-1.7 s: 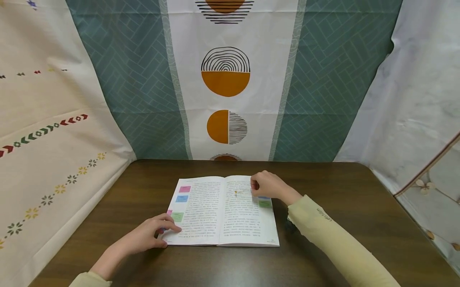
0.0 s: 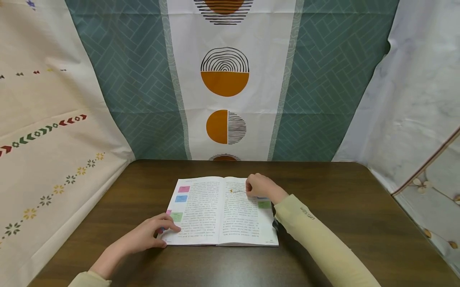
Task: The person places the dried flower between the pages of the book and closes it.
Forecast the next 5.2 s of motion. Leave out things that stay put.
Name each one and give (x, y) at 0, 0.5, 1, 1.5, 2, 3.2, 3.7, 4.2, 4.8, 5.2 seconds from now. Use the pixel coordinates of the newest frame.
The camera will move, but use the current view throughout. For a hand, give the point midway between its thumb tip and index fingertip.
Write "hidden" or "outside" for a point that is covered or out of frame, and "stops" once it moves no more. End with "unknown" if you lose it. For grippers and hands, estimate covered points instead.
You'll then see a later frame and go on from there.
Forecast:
left hand: (171, 240) (171, 240) (171, 240) (172, 240) (172, 237) (165, 228) (163, 228) (163, 228) (164, 226) (163, 219)
right hand: (246, 194) (245, 192) (259, 197) (267, 219) (268, 226) stops

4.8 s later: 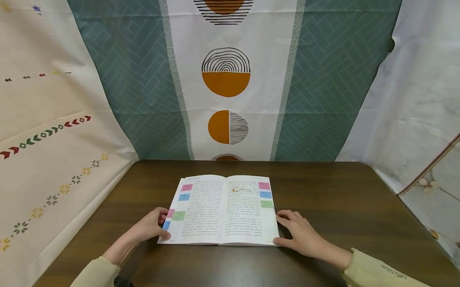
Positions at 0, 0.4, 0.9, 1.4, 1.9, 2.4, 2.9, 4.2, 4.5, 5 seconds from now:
illustrated paperback book: (222, 210) (222, 210) (222, 209) (223, 207) (226, 207) (232, 207) (240, 209) (245, 210) stops
left hand: (167, 225) (166, 218) (170, 202) (179, 187) (192, 184) (200, 178) (215, 176) (254, 186) (261, 193) (268, 201)

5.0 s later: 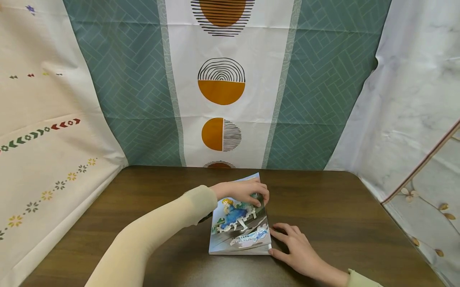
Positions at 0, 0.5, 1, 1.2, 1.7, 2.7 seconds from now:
left hand: (261, 208) (264, 215) (263, 217) (264, 217) (264, 218) (241, 205)

